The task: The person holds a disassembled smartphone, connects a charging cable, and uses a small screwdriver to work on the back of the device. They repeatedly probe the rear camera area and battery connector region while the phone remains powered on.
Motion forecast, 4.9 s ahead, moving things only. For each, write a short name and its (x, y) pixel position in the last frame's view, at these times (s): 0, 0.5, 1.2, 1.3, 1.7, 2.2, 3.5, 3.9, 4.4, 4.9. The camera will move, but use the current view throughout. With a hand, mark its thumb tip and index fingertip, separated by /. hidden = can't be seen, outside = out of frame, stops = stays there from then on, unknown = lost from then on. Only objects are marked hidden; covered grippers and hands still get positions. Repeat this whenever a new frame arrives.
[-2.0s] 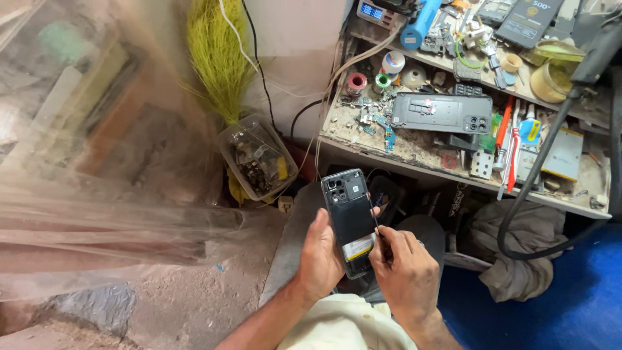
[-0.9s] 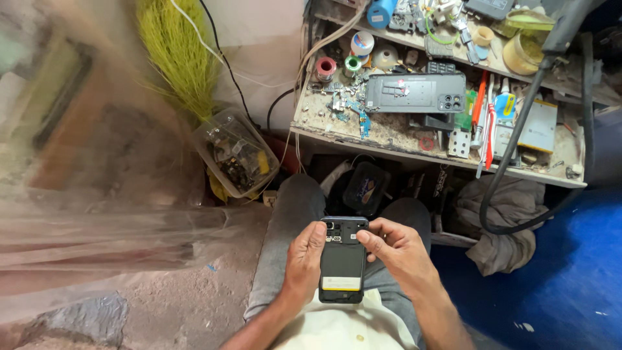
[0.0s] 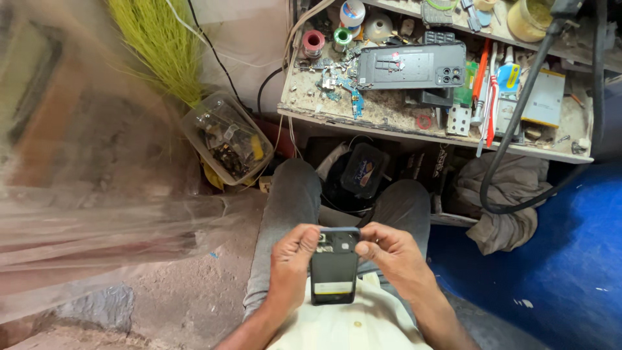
black smartphone with back cover removed: (334, 265) (336, 234) (329, 195) (331, 198) (327, 226) (333, 234) (337, 273) (329, 243) (321, 222) (292, 218)
left hand: (315, 232)/(329, 238) (319, 248)/(323, 256) (325, 248)/(330, 236) (320, 247)/(327, 238) (306, 237)/(320, 234) (312, 243)/(325, 242) (309, 236)/(320, 242) (303, 221)/(332, 207) (295, 204)/(337, 181) (250, 206)/(304, 178)
right hand: (359, 246)/(354, 240) (362, 226)/(354, 227) (357, 233)/(349, 230) (359, 238)/(352, 237) (356, 250)/(349, 251) (361, 233)/(353, 235) (359, 243)/(348, 251) (354, 249)/(342, 254) (345, 268)/(335, 254) (458, 160)/(463, 156)

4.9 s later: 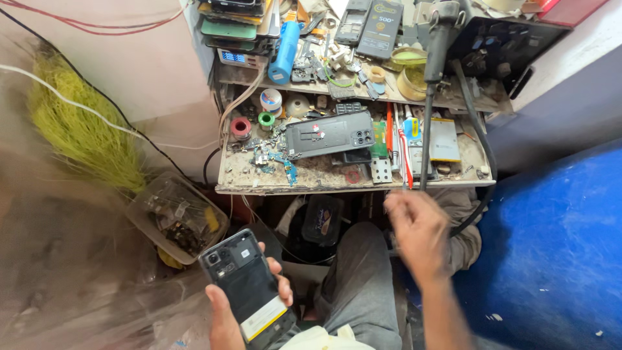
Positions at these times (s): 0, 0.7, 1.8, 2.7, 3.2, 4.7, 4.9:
black smartphone with back cover removed: (248, 289) (235, 291) (171, 253) (166, 306) outside (209, 287) (203, 292)
white charging cable: hidden hidden hidden (257, 206) (270, 232) (272, 265) (270, 271)
small grey precision screwdriver: hidden hidden (493, 193) hidden hidden (301, 327) (298, 338)
left hand: (203, 286)/(257, 245) (189, 279)/(246, 248) (129, 256)/(187, 208) (150, 318)/(173, 259) outside/(176, 314) (198, 286)/(202, 250) (196, 296)/(195, 248)
right hand: (388, 203)/(393, 199) (397, 170)/(410, 155) (480, 168)/(489, 175) (302, 216)/(301, 216) (313, 238)/(315, 237) (270, 321)/(273, 315) (269, 329)/(275, 320)

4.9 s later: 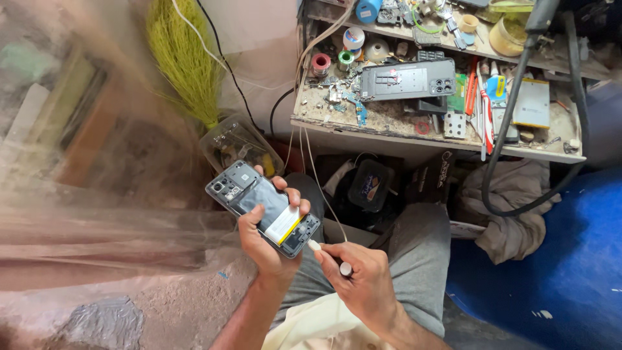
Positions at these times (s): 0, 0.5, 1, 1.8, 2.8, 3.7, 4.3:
black smartphone with back cover removed: (262, 208) (265, 210) (287, 205) (286, 194) (288, 196) (314, 206) (315, 207)
white charging cable: (326, 202) (324, 204) (330, 209) (328, 200) (329, 228) (341, 271) (331, 274)
small grey precision screwdriver: (345, 268) (344, 276) (409, 269) (439, 158) (425, 132) (355, 207) (354, 208)
left hand: (258, 208)/(259, 169) (263, 215)/(264, 169) (251, 185)/(298, 165) (280, 185)/(297, 162) (291, 193)/(254, 159) (314, 202)/(321, 200) (320, 206)/(323, 205)
right hand: (318, 254)/(324, 249) (315, 259)/(320, 253) (425, 238)/(404, 246) (451, 163)/(446, 154) (437, 139)/(437, 131) (365, 210)/(361, 201) (362, 218)/(363, 208)

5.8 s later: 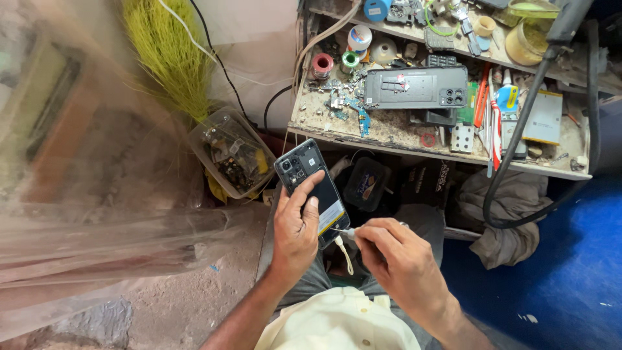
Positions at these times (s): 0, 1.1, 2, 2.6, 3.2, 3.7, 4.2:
black smartphone with back cover removed: (313, 192) (307, 187) (306, 189) (307, 191) (291, 203) stops
white charging cable: (348, 261) (341, 256) (341, 257) (341, 258) (334, 266) stops
small grey precision screwdriver: (354, 235) (346, 231) (346, 232) (346, 234) (409, 106) (440, 67) (419, 99)
left hand: (313, 199)/(320, 174) (307, 200)/(312, 172) (306, 203)/(311, 175) (307, 204)/(312, 176) (291, 207)/(295, 181) stops
right hand: (361, 245)/(363, 232) (339, 238)/(345, 226) (339, 243)/(343, 221) (339, 246)/(343, 225) (390, 107)/(394, 96) (434, 72)/(442, 54) (402, 102)/(406, 94)

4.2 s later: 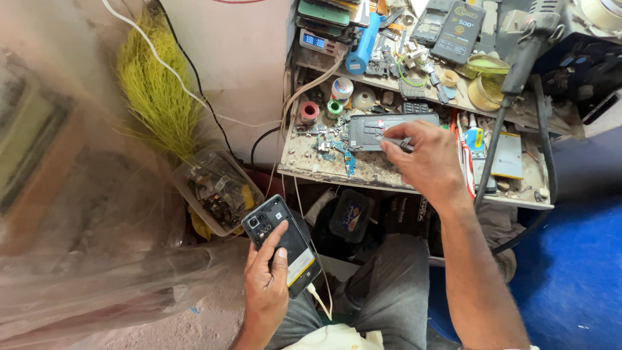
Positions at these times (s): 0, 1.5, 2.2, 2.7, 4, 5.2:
black smartphone with back cover removed: (282, 245) (333, 243) (328, 245) (323, 247) (321, 246) (321, 238)
white charging cable: (326, 307) (367, 319) (362, 318) (348, 314) (344, 315) (335, 309)
small grey precision screwdriver: (399, 144) (372, 245) (369, 258) (373, 261) (338, 262) (341, 261)
left hand: (282, 249)/(285, 224) (329, 242)/(337, 227) (329, 244)/(335, 242) (332, 248)/(334, 244) (325, 255)/(330, 248) (324, 256)/(328, 248)
right hand: (385, 147)/(387, 139) (365, 250)/(368, 236) (361, 263)/(364, 250) (363, 266)/(362, 251) (334, 267)/(330, 251) (334, 276)/(337, 240)

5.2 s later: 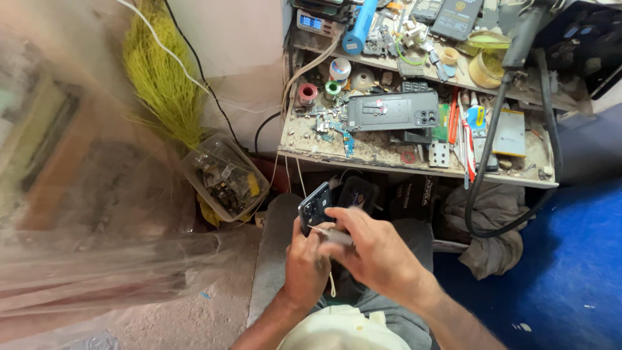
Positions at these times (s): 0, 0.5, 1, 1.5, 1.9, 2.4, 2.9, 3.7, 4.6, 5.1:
black smartphone with back cover removed: (319, 218) (318, 217) (317, 216) (317, 216) (320, 231) (321, 231) (320, 231) (317, 232) (314, 231) (320, 236)
white charging cable: (332, 286) (330, 285) (327, 281) (328, 280) (353, 300) (353, 302) (353, 302) (351, 302) (349, 299) (348, 307)
small grey precision screwdriver: (335, 235) (332, 235) (337, 235) (336, 234) (363, 228) (354, 236) (354, 234) (349, 239) (346, 242) (348, 237)
left hand: (322, 236)/(325, 228) (322, 237)/(328, 227) (321, 240)/(328, 224) (323, 239)/(330, 224) (318, 224)/(325, 222) (314, 225)/(325, 221) stops
right hand: (328, 250)/(331, 215) (325, 231)/(328, 226) (327, 241)/(331, 218) (324, 243)/(327, 211) (354, 236)/(363, 223) (345, 243)/(352, 229) (346, 241)/(353, 227) (339, 242)/(351, 234) (336, 247)/(345, 235) (350, 242)/(348, 232)

